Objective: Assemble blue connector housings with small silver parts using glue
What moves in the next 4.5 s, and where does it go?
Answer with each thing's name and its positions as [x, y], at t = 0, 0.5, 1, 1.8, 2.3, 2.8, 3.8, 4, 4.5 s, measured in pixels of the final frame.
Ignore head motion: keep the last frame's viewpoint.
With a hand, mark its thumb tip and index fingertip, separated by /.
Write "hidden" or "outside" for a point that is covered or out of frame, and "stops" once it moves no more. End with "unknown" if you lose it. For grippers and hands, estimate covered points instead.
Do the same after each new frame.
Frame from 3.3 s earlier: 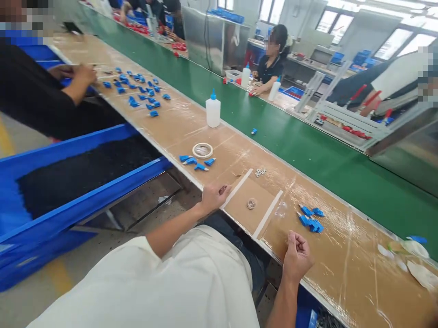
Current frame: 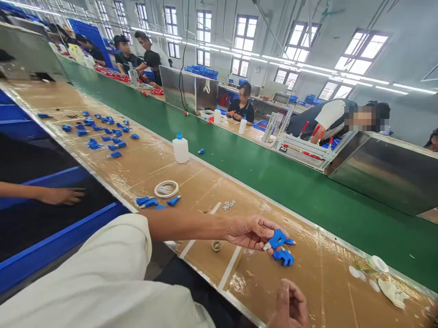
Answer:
blue connector housing: [276, 240] [249, 229] [241, 224] [218, 211] [214, 212] [213, 212] [220, 222] stops
thin wooden glue stick: [213, 244] [213, 244] [213, 244] [213, 244] [217, 233] [217, 233] [225, 225] [220, 220] [219, 222]
left hand: [272, 233]/[285, 238] [243, 232]/[255, 215] [233, 209]/[232, 219] [216, 205]/[216, 210] [212, 209]/[217, 209] [212, 210]/[215, 210] [216, 216]/[221, 218] [217, 218]/[224, 222] [214, 216]/[223, 223]
right hand: [282, 283]/[281, 282] [250, 225]/[255, 219] [238, 226]/[238, 215] [226, 235]/[230, 229] [218, 231]/[218, 236] [216, 229]/[215, 235] [233, 226]/[232, 228] [228, 225]/[228, 224] [226, 228]/[224, 225]

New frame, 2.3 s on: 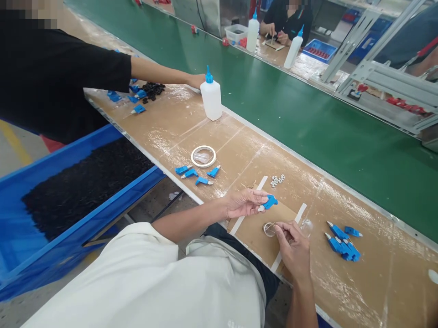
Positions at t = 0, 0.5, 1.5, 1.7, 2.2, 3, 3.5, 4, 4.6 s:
blue connector housing: [269, 202] [266, 201] [277, 215] [281, 222] [281, 222] [279, 222] [268, 209] [257, 200] [256, 200]
thin wooden glue stick: [272, 226] [272, 227] [296, 236] [293, 234] [289, 232] [288, 231] [271, 228] stops
left hand: [270, 202]/[273, 200] [268, 200]/[269, 200] [277, 215]/[279, 212] [280, 220]/[284, 220] [279, 220]/[284, 221] [277, 219]/[282, 223] [267, 209]/[271, 208] [255, 198]/[262, 199] [253, 196]/[261, 200]
right hand: [276, 226]/[273, 228] [272, 222]/[270, 226] [307, 238]/[305, 240] [304, 241]/[305, 243] [295, 238]/[297, 238] [295, 237]/[295, 238] [275, 233]/[274, 230] [281, 190]/[278, 191] [275, 186]/[272, 191]

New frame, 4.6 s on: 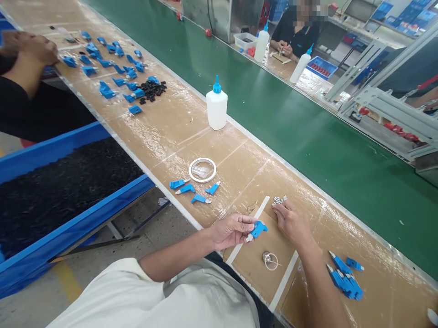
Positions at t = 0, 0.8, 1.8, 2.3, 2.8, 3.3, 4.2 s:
blue connector housing: [258, 230] [257, 233] [260, 246] [275, 247] [293, 266] [291, 266] [287, 265]
small silver part: hidden hidden [273, 213] [297, 276] [288, 274] [287, 269] [282, 269]
left hand: [256, 228]/[262, 228] [253, 231]/[260, 232] [254, 241]/[259, 240] [271, 240]/[279, 237] [289, 257]/[292, 247] [290, 266]/[295, 248] [288, 269]/[293, 251]
right hand: [276, 208]/[272, 213] [278, 211]/[274, 217] [281, 219]/[274, 219] [299, 274]/[299, 272] [293, 277]/[292, 272] [288, 272]/[287, 272] [282, 272]/[285, 274]

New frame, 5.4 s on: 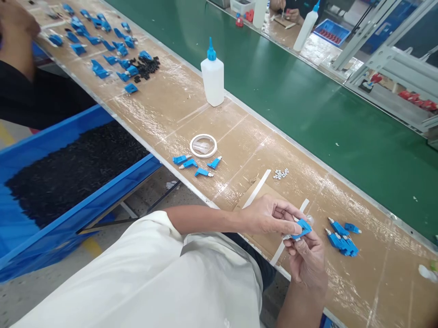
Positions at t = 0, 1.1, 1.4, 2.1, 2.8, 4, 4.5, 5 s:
blue connector housing: [302, 229] [304, 129] [315, 130] stops
blue connector housing: outside outside outside outside outside hidden hidden [289, 251]
thin wooden glue stick: [274, 228] [274, 228] [274, 228] hidden hidden [275, 226] [298, 234] [301, 237]
left hand: [310, 235]/[307, 224] [296, 122]/[296, 121] [318, 146]/[315, 147] [388, 222]/[385, 218] [410, 226]/[418, 228] [298, 204]/[294, 204] [291, 208]/[289, 210] [288, 221]/[289, 224]

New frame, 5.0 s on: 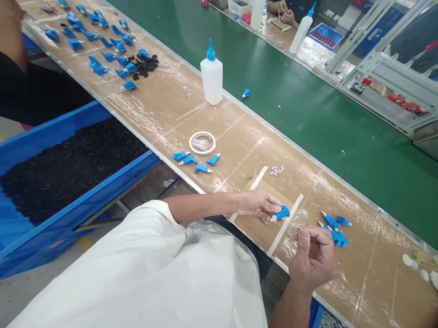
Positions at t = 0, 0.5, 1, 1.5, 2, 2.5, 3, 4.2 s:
blue connector housing: [281, 213] [278, 210] [279, 211] [276, 211] [292, 206] [303, 203] [283, 207] hidden
thin wooden glue stick: [295, 226] [294, 225] [299, 230] [288, 227] [297, 234] [313, 246] [313, 249] [299, 244]
left hand: [283, 211]/[285, 215] [284, 211]/[282, 215] [283, 213]/[284, 215] [279, 209]/[286, 210] [287, 190]/[289, 190] [290, 185]/[301, 183] [268, 196]/[273, 195] [291, 204]/[299, 196]
right hand: [303, 230]/[302, 233] [298, 232]/[298, 233] [311, 237]/[311, 241] [290, 231]/[289, 234] [304, 244]/[304, 247] [331, 262]/[331, 263] [329, 267]/[328, 267] [311, 259]/[311, 259]

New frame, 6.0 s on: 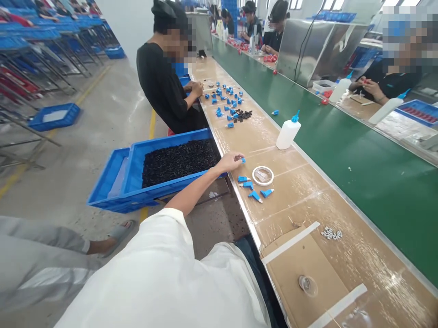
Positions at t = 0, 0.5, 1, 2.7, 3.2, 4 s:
blue connector housing: [243, 160] [246, 173] hidden hidden [258, 184] [258, 184]
blue connector housing: hidden hidden hidden outside outside [324, 257]
thin wooden glue stick: hidden hidden outside hidden [306, 299] [306, 299]
left hand: [242, 163]/[246, 160] [245, 175]/[250, 172] [267, 182]/[270, 177] unknown

